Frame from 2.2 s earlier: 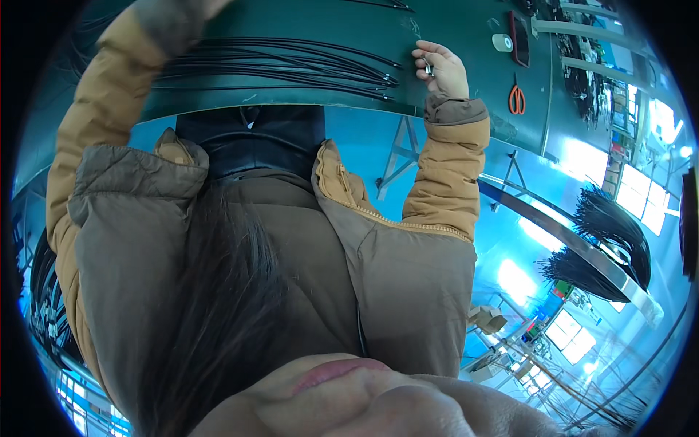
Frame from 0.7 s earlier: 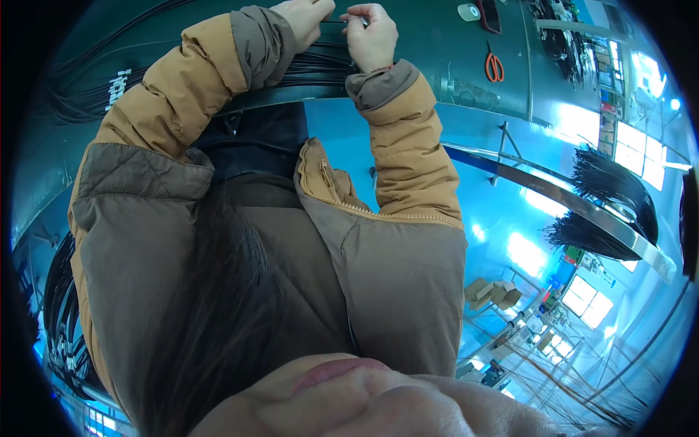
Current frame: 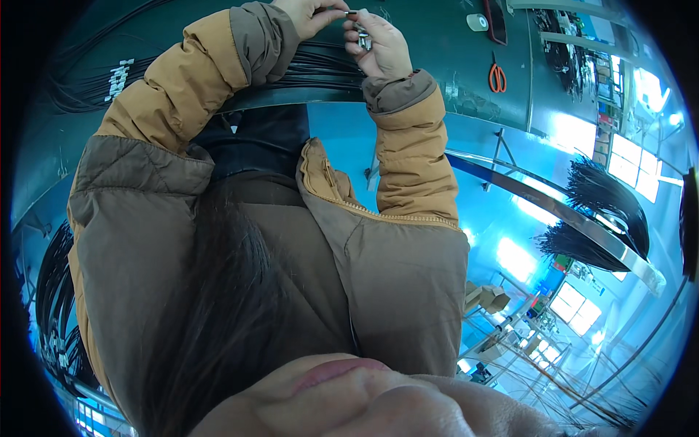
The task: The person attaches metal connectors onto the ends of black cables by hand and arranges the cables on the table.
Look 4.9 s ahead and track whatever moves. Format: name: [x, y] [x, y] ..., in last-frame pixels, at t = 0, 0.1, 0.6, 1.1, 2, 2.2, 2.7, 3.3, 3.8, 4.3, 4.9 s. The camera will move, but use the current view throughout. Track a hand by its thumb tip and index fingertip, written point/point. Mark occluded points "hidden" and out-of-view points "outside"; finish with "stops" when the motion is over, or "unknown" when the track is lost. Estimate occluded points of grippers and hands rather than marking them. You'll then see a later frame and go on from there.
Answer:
black cable: [328, 10] [332, 9] [326, 13] [324, 15] [327, 17] [333, 14] [283, 5] [267, 10] [246, 39] [302, 41] [302, 41]
handful of metal connectors: [364, 40] [368, 42] [371, 46] [369, 45] [370, 44] [370, 44] hidden hidden hidden [405, 53] [386, 38]
left hand: [338, 12]/[337, 7] [338, 12]/[337, 6] [335, 15]/[336, 9] [333, 17]/[333, 13] [336, 19]/[340, 14] [348, 20]/[351, 14] [273, 6]/outside [216, 11]/[211, 6] [126, 64]/[126, 58] outside outside
right hand: [359, 16]/[351, 14] [366, 16]/[357, 11] [373, 16]/[359, 13] [366, 15]/[357, 16] [352, 12]/[347, 12] [360, 12]/[356, 15] [368, 15]/[365, 19] [397, 22]/[394, 25] [375, 44]/[382, 48] [399, 32]/[393, 27] [381, 11]/[373, 10]

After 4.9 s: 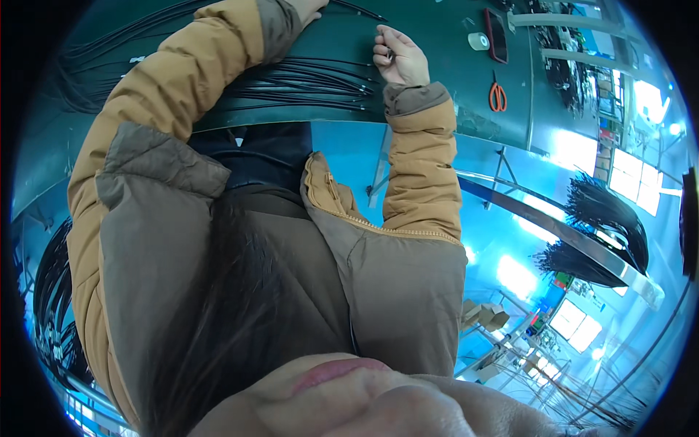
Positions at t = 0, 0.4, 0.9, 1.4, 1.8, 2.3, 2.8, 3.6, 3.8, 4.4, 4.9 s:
black cable: [332, 2] [336, 31] [336, 31] [345, 30] [341, 23] [340, 28] [342, 32] [346, 17] [266, 25] [301, 19] [266, 29]
left hand: [313, 15]/[311, 7] [323, 29]/[323, 25] [322, 32]/[323, 27] [354, 37]/[355, 29] [352, 29]/[349, 26] [352, 34]/[351, 31] [350, 39]/[351, 33] [324, 18]/[325, 15] [252, 11]/[251, 8] [283, 21]/[277, 18] [166, 38]/[164, 36]
right hand: [385, 29]/[378, 28] [385, 32]/[381, 30] [380, 35]/[375, 33] [359, 29]/[355, 37] [378, 32]/[365, 27] [379, 31]/[372, 32] [368, 31]/[367, 37] [393, 27]/[390, 31] [397, 37]/[395, 42] [408, 35]/[405, 38] [384, 43]/[388, 47]

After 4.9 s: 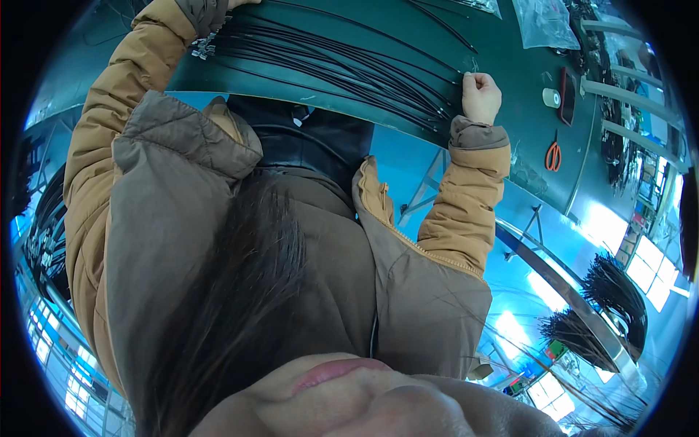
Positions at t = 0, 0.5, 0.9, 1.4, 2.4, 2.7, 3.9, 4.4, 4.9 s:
black cable: [355, 23] [345, 45] [341, 46] [341, 46] [341, 46] [341, 46] hidden hidden hidden
black cable: hidden [422, 12] outside outside [429, 51] [427, 45] [429, 51] [422, 41] [423, 46]
handful of metal connectors: hidden hidden [483, 104] [462, 89] [471, 97] [458, 87] hidden [458, 85] [454, 87]
left hand: outside [221, 15]/[222, 12] [256, 4]/outside outside [421, 49]/[423, 42] [424, 48]/[429, 44] [428, 52]/[432, 47] [436, 49]/[433, 44] [435, 55]/[432, 49]
right hand: [465, 72]/[466, 77] [460, 90]/[460, 94] [485, 85]/[481, 79] [470, 64]/[463, 61] [468, 64]/[461, 65] [455, 61]/[451, 57] [450, 49]/[439, 68] [459, 61]/[452, 54] [466, 54]/[452, 56]

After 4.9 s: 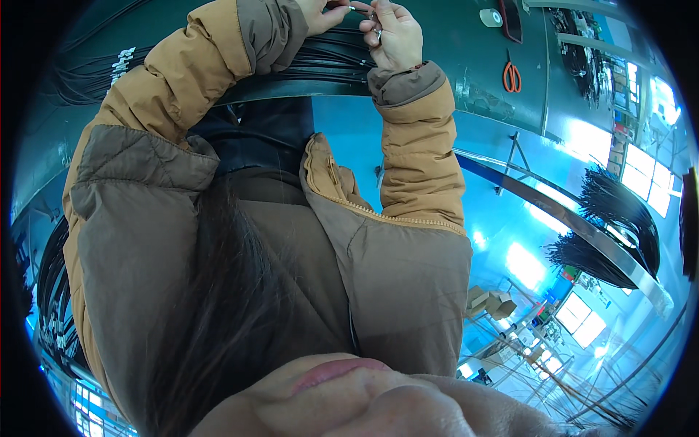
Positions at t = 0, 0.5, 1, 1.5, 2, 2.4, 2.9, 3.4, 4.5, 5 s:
black cable: [333, 7] [337, 9] [335, 1] [338, 2] outside [256, 21] [266, 30] [311, 33] stops
black cable: hidden hidden hidden hidden hidden outside outside outside outside [351, 2]
handful of metal connectors: [378, 35] [370, 28] [381, 23] hidden hidden hidden hidden hidden [400, 37] hidden
left hand: [344, 10]/[339, 5] [345, 14]/[340, 10] [355, 4]/outside [351, 6]/outside outside [138, 47]/[136, 46] [161, 21]/[162, 16] outside [339, 4]/[340, 0] [342, 7]/[344, 1]
right hand: outside/[366, 6] outside/[363, 1] outside outside/[360, 11] [396, 7]/[395, 12] [384, 30]/[391, 33] [394, 43]/[395, 44] [400, 7]/[397, 8] [405, 6]/[400, 6] [382, 2]/[380, 9]

